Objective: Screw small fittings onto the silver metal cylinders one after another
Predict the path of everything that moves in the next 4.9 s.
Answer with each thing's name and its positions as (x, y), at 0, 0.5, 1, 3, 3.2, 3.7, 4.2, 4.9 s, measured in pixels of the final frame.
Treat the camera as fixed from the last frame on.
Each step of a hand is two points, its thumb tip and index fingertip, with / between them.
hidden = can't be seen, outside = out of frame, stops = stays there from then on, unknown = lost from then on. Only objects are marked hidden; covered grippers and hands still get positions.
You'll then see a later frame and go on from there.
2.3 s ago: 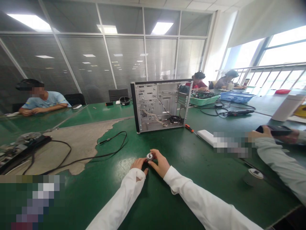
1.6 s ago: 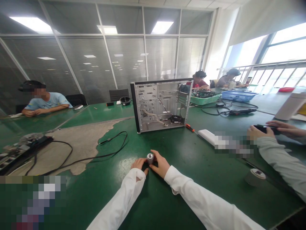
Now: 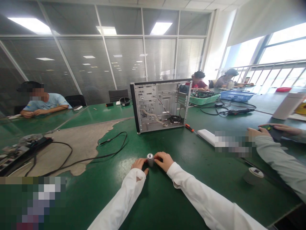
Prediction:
silver metal cylinder: (150, 160) (150, 160) (150, 160) hidden (262, 181) (253, 177) stops
right hand: (155, 160)/(154, 160) (160, 161)/(158, 158) (161, 158)/(158, 157) unknown

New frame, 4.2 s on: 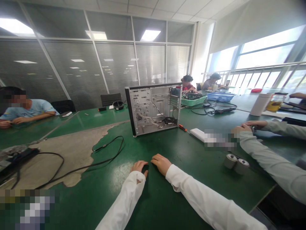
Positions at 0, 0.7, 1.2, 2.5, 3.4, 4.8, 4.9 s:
silver metal cylinder: (230, 161) (230, 161) (230, 161) (229, 163) (180, 158) (148, 163) (148, 163)

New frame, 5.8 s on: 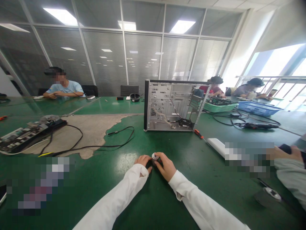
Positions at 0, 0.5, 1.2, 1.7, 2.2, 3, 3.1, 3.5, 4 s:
silver metal cylinder: (155, 158) (155, 159) (158, 154) (161, 151) (164, 150) (164, 156) (163, 156) (156, 158) (156, 157)
right hand: (158, 163)/(154, 155) (158, 162)/(157, 154) (163, 151)/(163, 152) (164, 150)/(161, 154) (166, 150)/(163, 153) (165, 151)/(161, 150) (164, 152)/(161, 150) (160, 155)/(160, 151) (161, 155)/(162, 151)

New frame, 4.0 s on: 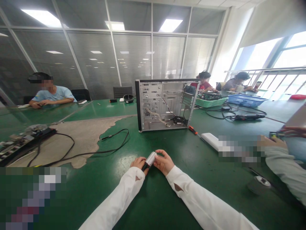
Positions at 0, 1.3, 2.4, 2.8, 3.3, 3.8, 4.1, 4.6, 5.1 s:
silver metal cylinder: (151, 159) (156, 150) (153, 158) stops
right hand: (156, 156)/(158, 153) (161, 151)/(158, 150) (156, 160)/(156, 149) (155, 161)/(155, 150) (155, 166)/(153, 153) (154, 166)/(152, 154) (154, 165)/(153, 151) stops

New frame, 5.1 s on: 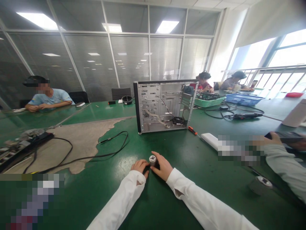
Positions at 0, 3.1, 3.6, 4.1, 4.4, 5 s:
silver metal cylinder: (261, 185) (261, 185) (261, 185) (258, 181) (248, 166) (150, 160)
silver metal cylinder: (153, 160) (276, 195) (273, 194) stops
right hand: (153, 168)/(152, 152) (267, 189)/(276, 184) (263, 188)/(276, 181) (250, 177)/(254, 173) (247, 168)/(254, 161) (150, 165)/(151, 151)

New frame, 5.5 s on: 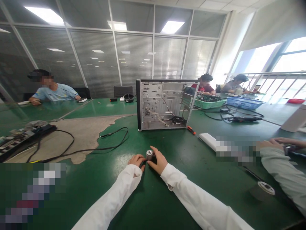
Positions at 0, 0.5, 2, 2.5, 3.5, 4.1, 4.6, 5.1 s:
silver metal cylinder: (149, 155) (149, 155) (156, 150) (159, 147) (152, 148) (152, 154) (149, 156) (147, 159)
right hand: (150, 163)/(151, 148) (151, 160)/(149, 153) (157, 147)/(155, 151) (160, 147)/(156, 150) (156, 149)/(159, 150) (155, 151)/(157, 148) (150, 159)/(151, 150) (150, 160)/(148, 153)

